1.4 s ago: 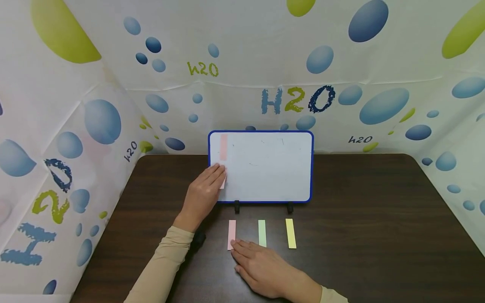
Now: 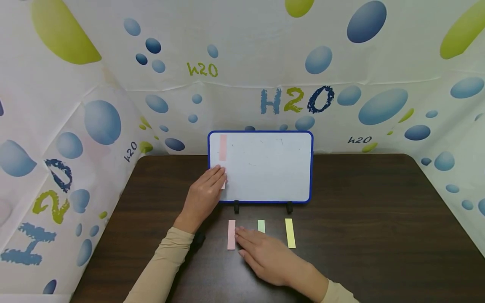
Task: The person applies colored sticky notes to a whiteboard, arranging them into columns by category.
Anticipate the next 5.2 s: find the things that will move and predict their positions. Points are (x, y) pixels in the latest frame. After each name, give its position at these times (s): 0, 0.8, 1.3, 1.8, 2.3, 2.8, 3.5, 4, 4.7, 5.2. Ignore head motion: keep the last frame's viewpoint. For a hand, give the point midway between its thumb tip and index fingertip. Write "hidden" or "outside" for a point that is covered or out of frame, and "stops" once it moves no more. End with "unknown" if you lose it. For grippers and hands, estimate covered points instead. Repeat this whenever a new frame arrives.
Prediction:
left hand: (219, 179) (220, 180) (220, 179) (220, 180) (220, 180) (221, 181) (223, 186) (224, 187) stops
right hand: (232, 244) (274, 192) (288, 181) (287, 181) unknown

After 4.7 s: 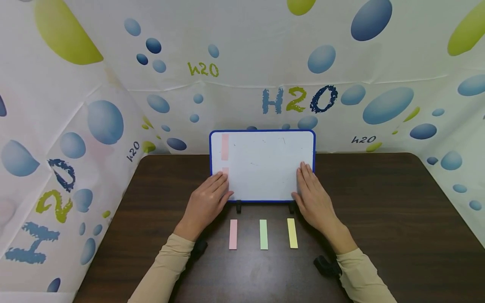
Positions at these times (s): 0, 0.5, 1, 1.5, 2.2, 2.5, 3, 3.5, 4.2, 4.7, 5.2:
left hand: (226, 187) (228, 188) (232, 191) (240, 200) (256, 225) (258, 232) (259, 237) (258, 236) (258, 234) (256, 231) (259, 239)

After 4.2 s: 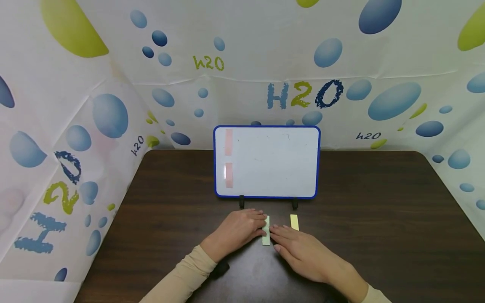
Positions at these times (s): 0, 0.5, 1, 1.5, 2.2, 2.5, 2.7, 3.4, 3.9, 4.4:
left hand: (261, 229) (260, 226) (263, 234) (261, 228) (259, 228) (260, 225) (263, 223) (261, 226) (261, 220) (261, 216)

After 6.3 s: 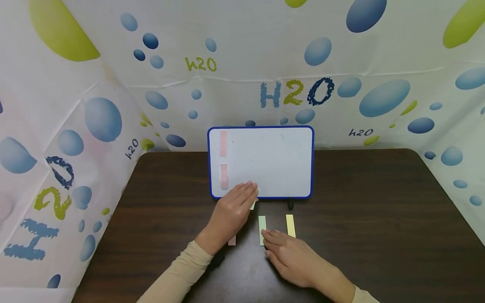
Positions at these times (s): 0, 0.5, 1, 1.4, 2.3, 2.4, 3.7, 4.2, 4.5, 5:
green sticky note: (255, 199) (251, 185) (247, 175) (246, 165) (248, 149) (248, 146) stops
left hand: (249, 195) (245, 179) (242, 169) (241, 159) (242, 144) (241, 141) stops
right hand: (258, 245) (258, 245) (258, 245) (258, 245) (259, 245) (259, 245) (259, 246) (258, 246) (258, 244) (271, 217)

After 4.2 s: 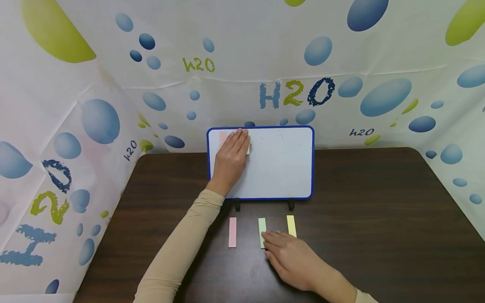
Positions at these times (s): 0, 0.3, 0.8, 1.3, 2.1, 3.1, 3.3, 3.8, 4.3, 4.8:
left hand: (243, 140) (243, 140) (243, 140) (243, 140) (244, 140) (245, 141) (246, 143) (246, 148) (246, 155) (246, 159)
right hand: (258, 248) (259, 246) (271, 219) (284, 198) (290, 183) (287, 184) unknown

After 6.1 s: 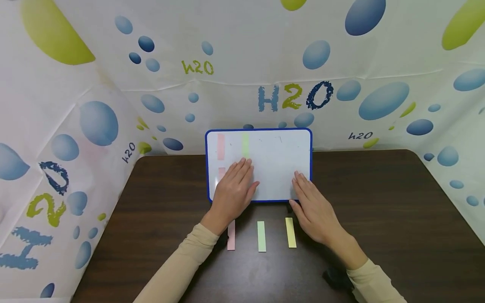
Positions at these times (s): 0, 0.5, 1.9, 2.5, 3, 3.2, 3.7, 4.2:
left hand: (250, 175) (255, 198) (256, 237) (256, 239) (256, 239) (256, 240) (255, 236) (256, 232)
right hand: (285, 192) (280, 201) (259, 241) (258, 244) (258, 245) (258, 244) (261, 242) (260, 247)

